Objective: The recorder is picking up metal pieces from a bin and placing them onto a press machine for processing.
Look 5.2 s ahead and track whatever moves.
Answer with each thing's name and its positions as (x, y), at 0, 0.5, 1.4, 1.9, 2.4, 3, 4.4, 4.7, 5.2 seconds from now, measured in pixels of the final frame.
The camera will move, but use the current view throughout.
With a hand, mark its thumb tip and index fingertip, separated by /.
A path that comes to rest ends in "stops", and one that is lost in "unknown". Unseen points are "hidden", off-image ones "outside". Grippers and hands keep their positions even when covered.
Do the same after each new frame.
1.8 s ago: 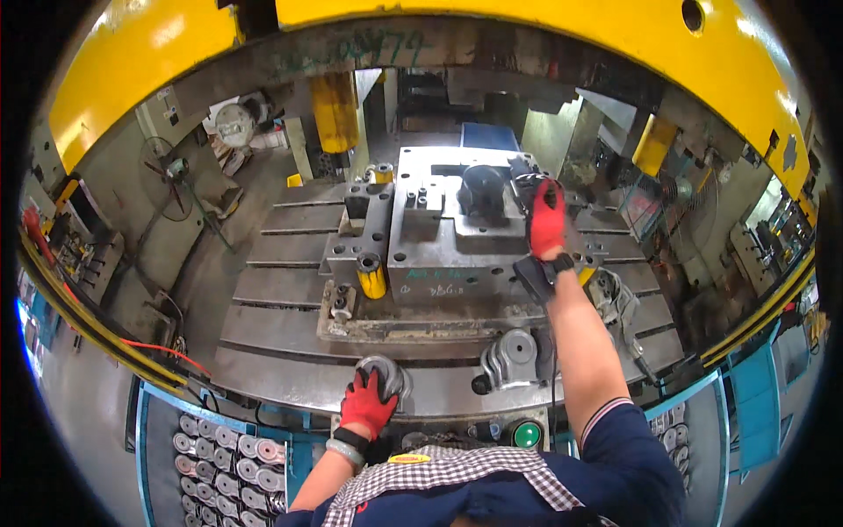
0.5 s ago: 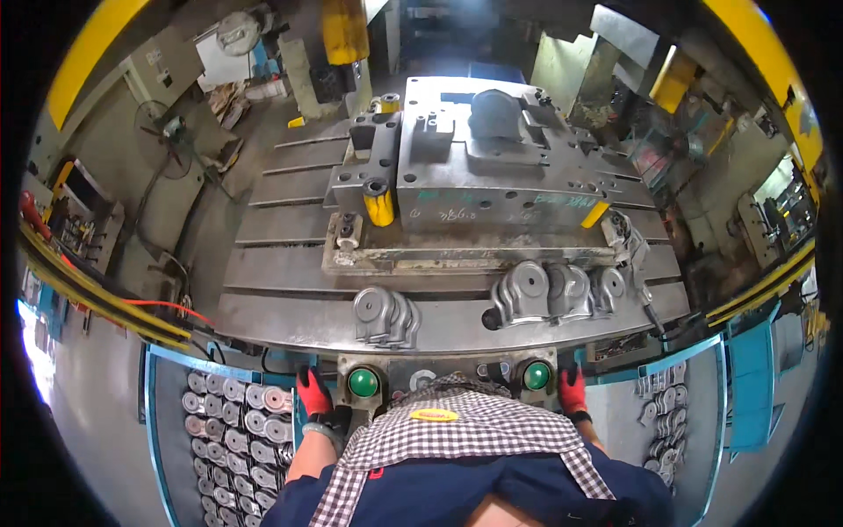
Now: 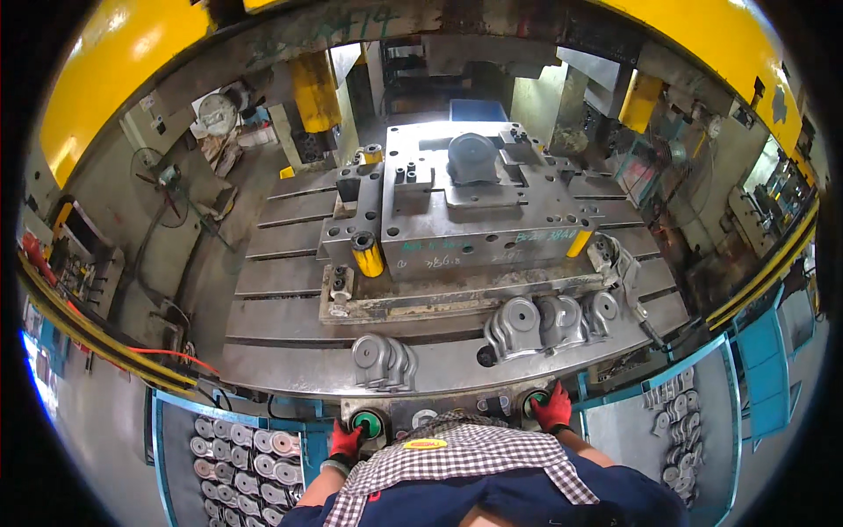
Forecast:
stamped metal bracket: (473, 158) (473, 158) (473, 158) (473, 158) (472, 154) (456, 151) (447, 359) stops
stamped metal bracket: (519, 323) (519, 323) (519, 323) (519, 323) (519, 323) (519, 323) (561, 214) (516, 153) (473, 155)
left hand: (363, 428)/(335, 415) (360, 430)/(337, 417) (349, 434)/(335, 420) (341, 297)/(337, 264) (499, 167)/(458, 136) (451, 177)/(459, 160) (399, 359)/(386, 335) (312, 390)/(298, 377) (323, 435)/(314, 428)
right hand: (530, 402)/(562, 381) (529, 403)/(561, 381) (541, 391)/(561, 378) (504, 369)/(507, 343) (497, 369)/(500, 346) (494, 365)/(498, 342) (584, 246)/(578, 234) (536, 139)/(530, 143) (459, 180)/(462, 166)

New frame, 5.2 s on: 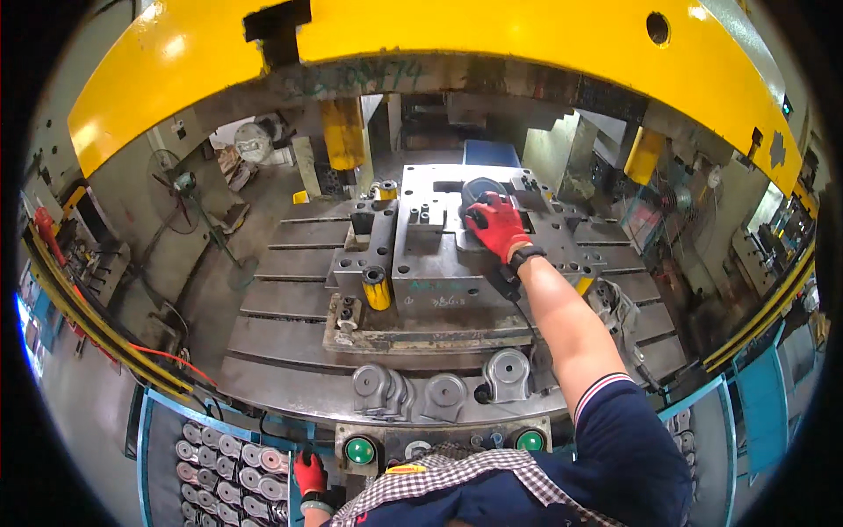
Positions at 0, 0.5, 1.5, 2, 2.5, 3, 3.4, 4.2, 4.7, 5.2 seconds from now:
stamped metal bracket: (483, 199) (483, 200) (483, 199) (483, 199) (483, 199) hidden hidden (475, 200) (472, 187) (446, 379)
left hand: (314, 456)/(305, 449) (335, 448)/(332, 444) (358, 456)/(330, 442) (359, 457)/(329, 442) (359, 455)/(329, 440) (357, 454)/(327, 439) (329, 449)/(330, 433) (506, 213)/(469, 184) (473, 214)/(478, 189) (452, 399)/(437, 361)
right hand: (469, 223)/(473, 210) (462, 244)/(468, 218) (537, 439)/(562, 426) (527, 441)/(560, 422) (526, 441)/(560, 421) (526, 440)/(559, 420) (528, 436)/(557, 419) (522, 440)/(549, 426) (524, 440)/(549, 426) (529, 437)/(539, 413)

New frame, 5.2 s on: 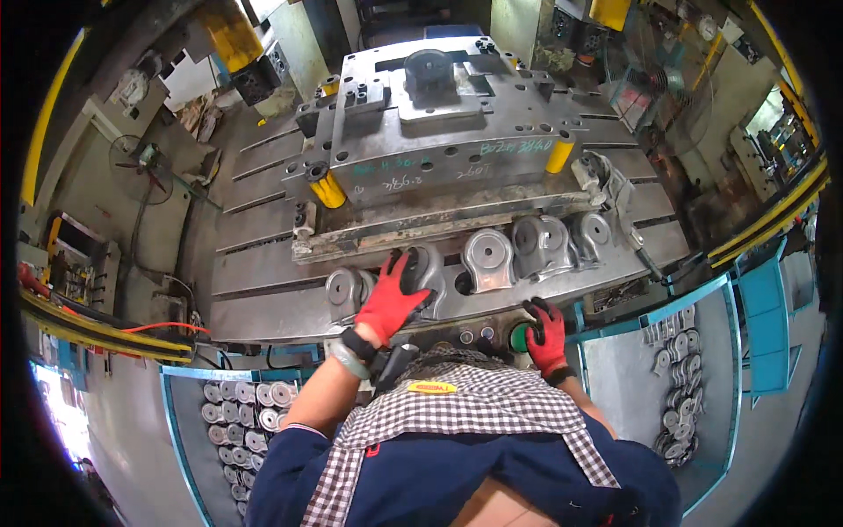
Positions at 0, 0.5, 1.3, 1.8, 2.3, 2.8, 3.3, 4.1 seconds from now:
stamped metal bracket: (489, 257) (489, 253) (496, 249) (551, 219) (515, 101) (432, 70) (422, 76) (422, 76)
left hand: (427, 294)/(407, 254) (441, 306)/(421, 271) (447, 310)/(429, 284) (436, 313)/(435, 281) (426, 322)/(427, 293) (427, 330)/(430, 298) (414, 326)/(410, 286) (362, 364)/(334, 360)
right hand: (524, 331)/(532, 304) (470, 301)/(472, 275) (485, 285)/(486, 271) (566, 226)/(576, 207) (533, 116)/(530, 96) (416, 81)/(423, 68) (451, 130)/(441, 105) (541, 324)/(561, 305)

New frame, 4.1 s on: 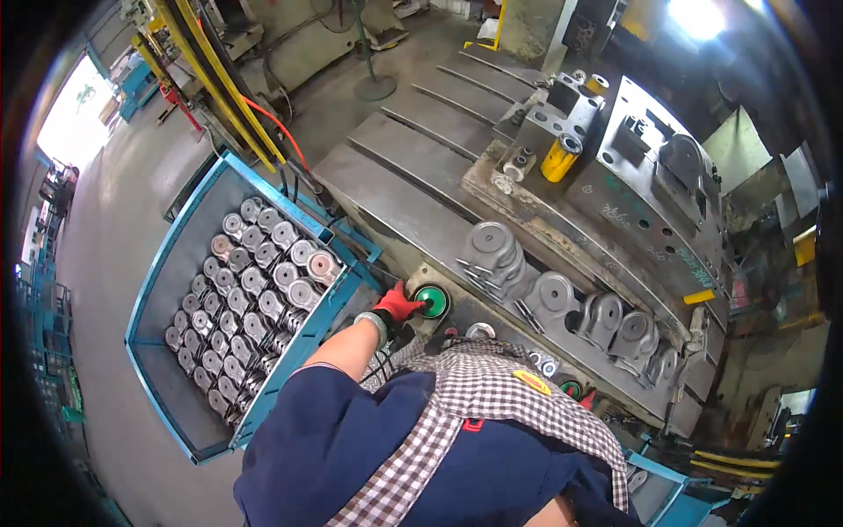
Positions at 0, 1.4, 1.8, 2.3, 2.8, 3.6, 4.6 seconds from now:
stamped metal bracket: (681, 165) (681, 165) (681, 165) (681, 165) (699, 177) (568, 271) (548, 297)
left hand: (424, 304)/(398, 279) (411, 297)/(391, 273) (399, 234)/(394, 222) (678, 132)/(665, 107) (695, 126)/(700, 145) (558, 300)/(573, 252) (510, 317)/(507, 281)
right hand: (566, 393)/(590, 393) (555, 387)/(589, 390) (558, 385)/(587, 388) (558, 384)/(583, 389) (561, 381)/(580, 386) (565, 390)/(588, 389) (576, 302)/(584, 296)

